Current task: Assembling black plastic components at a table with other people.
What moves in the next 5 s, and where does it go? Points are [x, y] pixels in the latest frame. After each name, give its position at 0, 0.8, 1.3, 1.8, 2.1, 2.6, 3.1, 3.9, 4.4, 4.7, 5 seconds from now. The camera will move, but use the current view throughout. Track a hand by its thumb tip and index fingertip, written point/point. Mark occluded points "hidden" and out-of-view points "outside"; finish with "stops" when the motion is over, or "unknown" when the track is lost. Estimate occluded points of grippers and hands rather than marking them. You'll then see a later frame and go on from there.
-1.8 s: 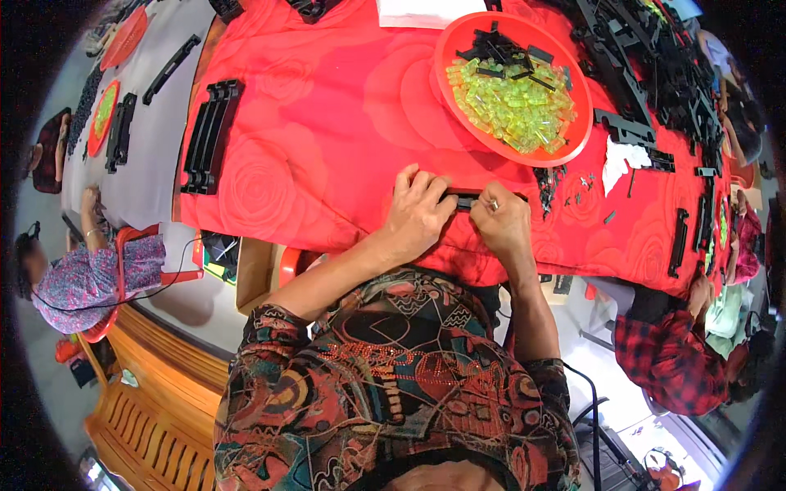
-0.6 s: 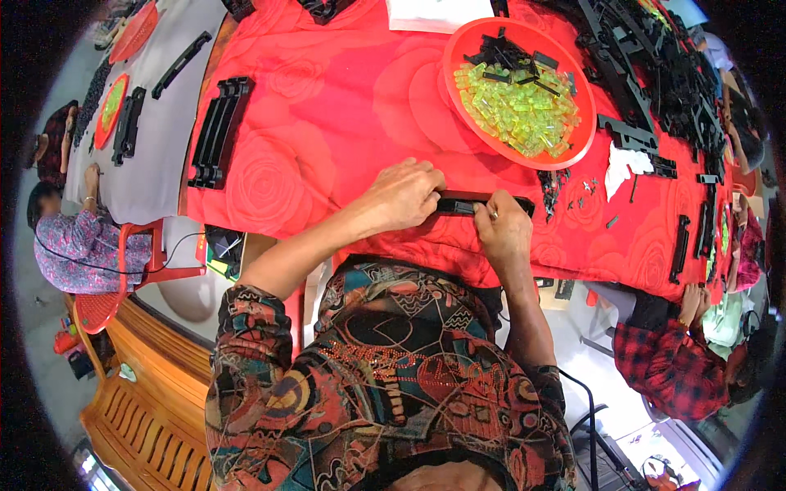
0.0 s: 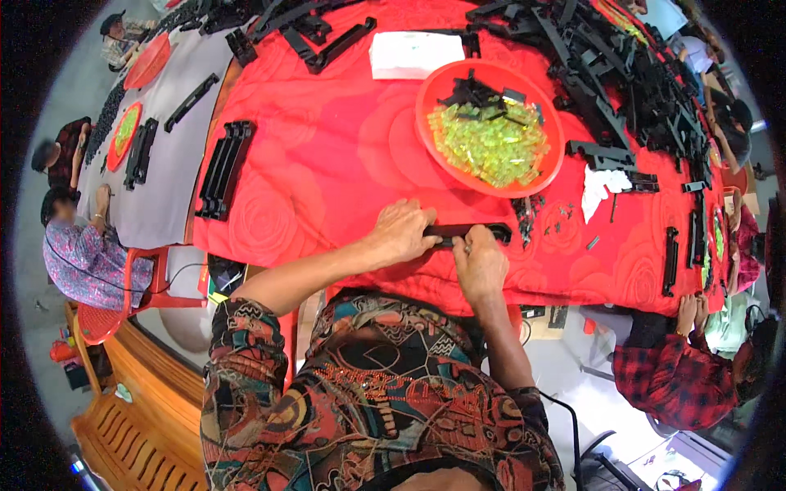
thin metal hand tool: [468, 248] [463, 242] [464, 242] [478, 238] [478, 237] [488, 233] [493, 232] [487, 229] stops
right hand: [457, 240]/[471, 243] [452, 232]/[465, 234] [454, 232]/[466, 234] [460, 230]/[471, 236] [461, 225]/[472, 236] [464, 223]/[470, 232] [470, 216]/[475, 229] [467, 218]/[477, 227] [465, 219]/[477, 226] stops

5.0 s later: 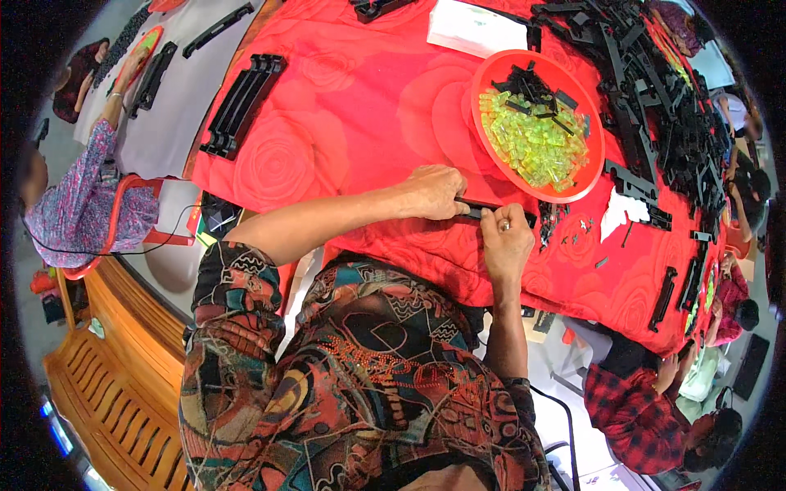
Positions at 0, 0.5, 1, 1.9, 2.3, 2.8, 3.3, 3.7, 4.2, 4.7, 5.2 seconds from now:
thin metal hand tool: [505, 225] [495, 221] [496, 221] [490, 220] [499, 223] [538, 237] [536, 234] [522, 225] [520, 224] [520, 225] [549, 233]
right hand: [486, 212]/[498, 224] [481, 212]/[497, 219] [486, 209]/[498, 220] [480, 212]/[491, 218] [487, 212]/[497, 221] [553, 229]/[529, 227] [567, 223]/[555, 212] [550, 213]/[539, 204] [550, 209]/[543, 199] [548, 207]/[540, 199] [578, 220]/[571, 212]

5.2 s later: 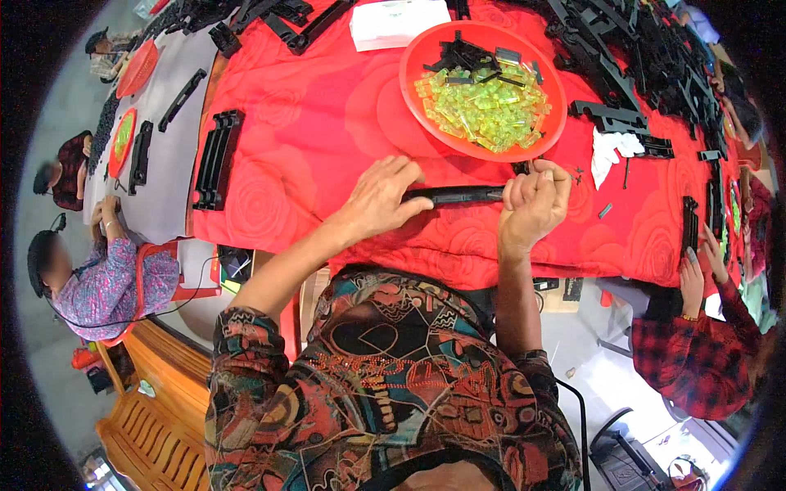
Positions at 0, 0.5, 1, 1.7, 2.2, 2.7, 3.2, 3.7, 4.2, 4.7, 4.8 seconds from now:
long black plastic housing: [445, 195] [445, 196] [425, 193] [392, 189] [432, 212] stops
thin metal hand tool: [522, 194] [529, 204] [521, 206] [514, 211] [504, 210] [485, 208] [482, 210] [478, 210] [473, 210] [495, 210] [512, 215]
left hand: [427, 205]/[415, 183] [411, 212]/[419, 200] [378, 179]/[390, 166] [412, 226]/[407, 209] [407, 232]/[414, 225] [419, 228]/[434, 214] [420, 229]/[432, 215] [422, 231]/[431, 216] [425, 230]/[430, 219] [418, 226]/[420, 214] [416, 225]/[421, 209]
right hand: [549, 170]/[539, 164] [552, 167]/[544, 164] [550, 172]/[540, 167] [542, 170]/[531, 167] [536, 174]/[514, 168] [528, 179]/[495, 193] [525, 175]/[494, 191] [518, 171]/[489, 191] [509, 164]/[483, 186] [541, 175]/[512, 189] [561, 184]/[529, 196]

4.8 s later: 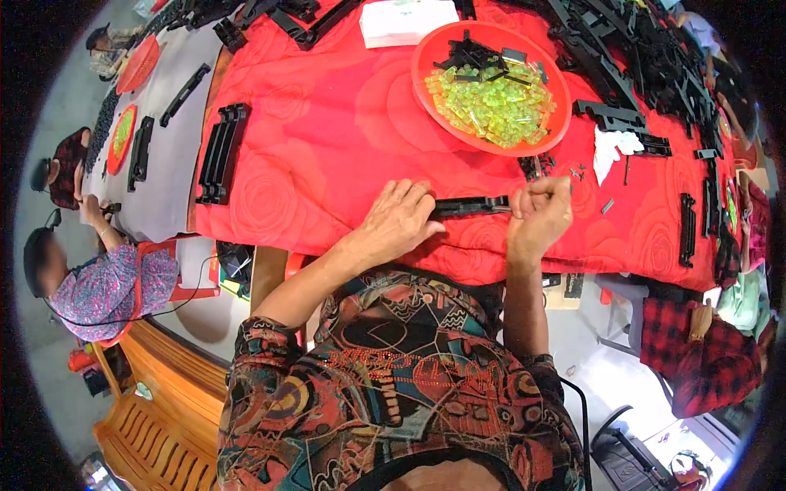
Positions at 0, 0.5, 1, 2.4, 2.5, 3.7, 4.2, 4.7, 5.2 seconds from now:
long black plastic housing: [446, 207] [449, 204] [451, 209] [447, 203] [447, 203] [445, 204] [435, 204] [256, 158] [238, 145]
thin metal hand tool: [522, 209] [533, 217] [543, 214] [495, 203] [494, 203] [487, 201] [505, 200] [471, 213] [473, 215]
left hand: [427, 218]/[433, 203] [436, 217]/[459, 214] [430, 214]/[440, 193] [431, 216]/[444, 203] [431, 216]/[445, 203] [432, 216]/[447, 202] [417, 219]/[428, 203] [258, 178]/[250, 174] [241, 164]/[234, 163]
right hand: [569, 179]/[538, 190] [584, 186]/[554, 198] [601, 193]/[571, 190] [538, 175]/[514, 185] [537, 174]/[512, 184] [519, 164]/[498, 180] [548, 168]/[525, 184] [501, 165]/[481, 185] [504, 169]/[485, 184]

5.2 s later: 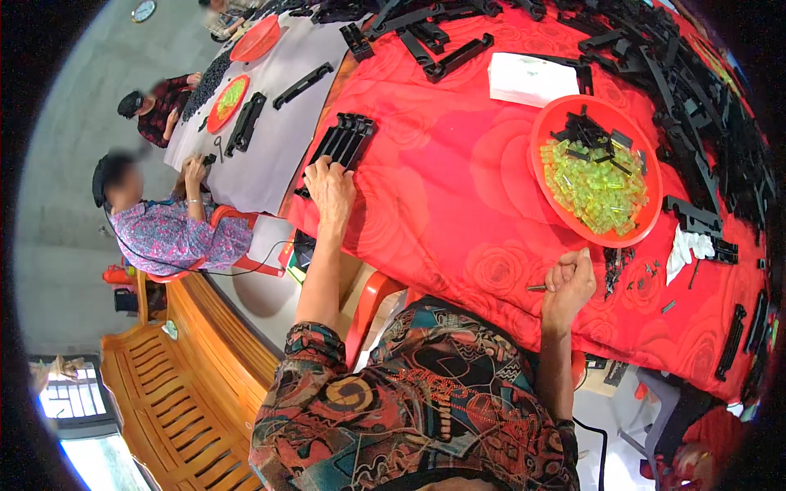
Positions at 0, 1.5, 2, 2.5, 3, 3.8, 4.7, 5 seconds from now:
thin metal hand tool: [550, 287] [540, 286] [537, 289] [540, 282] [549, 289] [524, 295] stops
long black plastic housing: [555, 59] [551, 59] [539, 60] [562, 62] [526, 218] [531, 239] stops
left hand: [348, 173]/[341, 170] [524, 60]/[521, 55] [532, 67]/[525, 54] [545, 88]/[542, 62] [512, 240]/[515, 214] [523, 241]/[523, 230] [545, 139]/[543, 132] [555, 142]/[549, 135]
right hand: [588, 251]/[568, 261] [495, 273]/[510, 287] [490, 281]/[503, 289] [491, 271]/[504, 280] [500, 282]/[514, 296] [473, 293]/[487, 303] stops

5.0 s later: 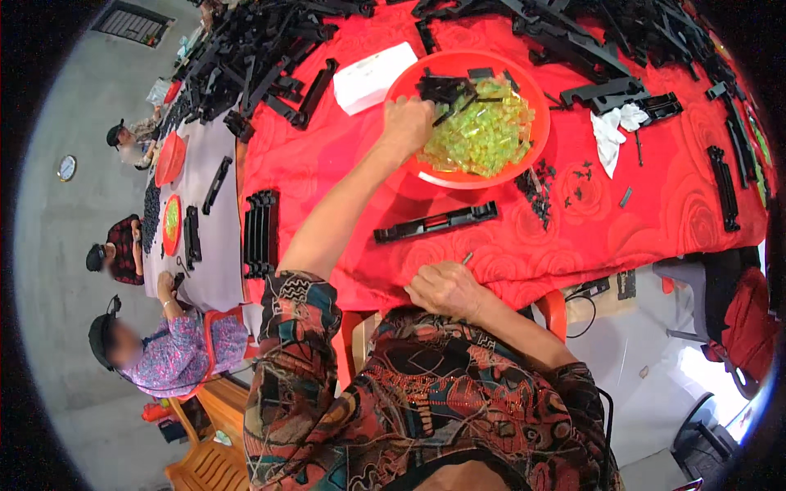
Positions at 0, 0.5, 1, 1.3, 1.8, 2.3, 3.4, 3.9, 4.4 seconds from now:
thin metal hand tool: [461, 266] [475, 255] hidden hidden hidden hidden hidden [472, 229] [467, 229]
long black plastic housing: [436, 222] [436, 222] [436, 222] [434, 224] [453, 234] [455, 233] [458, 236] stops
small flat dark insert strip: [436, 114] [423, 226] [440, 244] [461, 218] [452, 231] [454, 231] stops
left hand: [427, 116]/[419, 113] [414, 233]/[412, 223] [434, 254]/[429, 240] [419, 242]/[414, 216] [432, 250]/[428, 227] [435, 250]/[441, 233] [442, 253]/[446, 236] stops
right hand: [412, 288]/[428, 290] [453, 245]/[458, 235] [451, 243]/[448, 236] [476, 220]/[476, 214] [464, 226]/[466, 221] [464, 230]/[466, 225] [487, 227]/[483, 216] [492, 202]/[470, 209] [490, 197]/[469, 215]

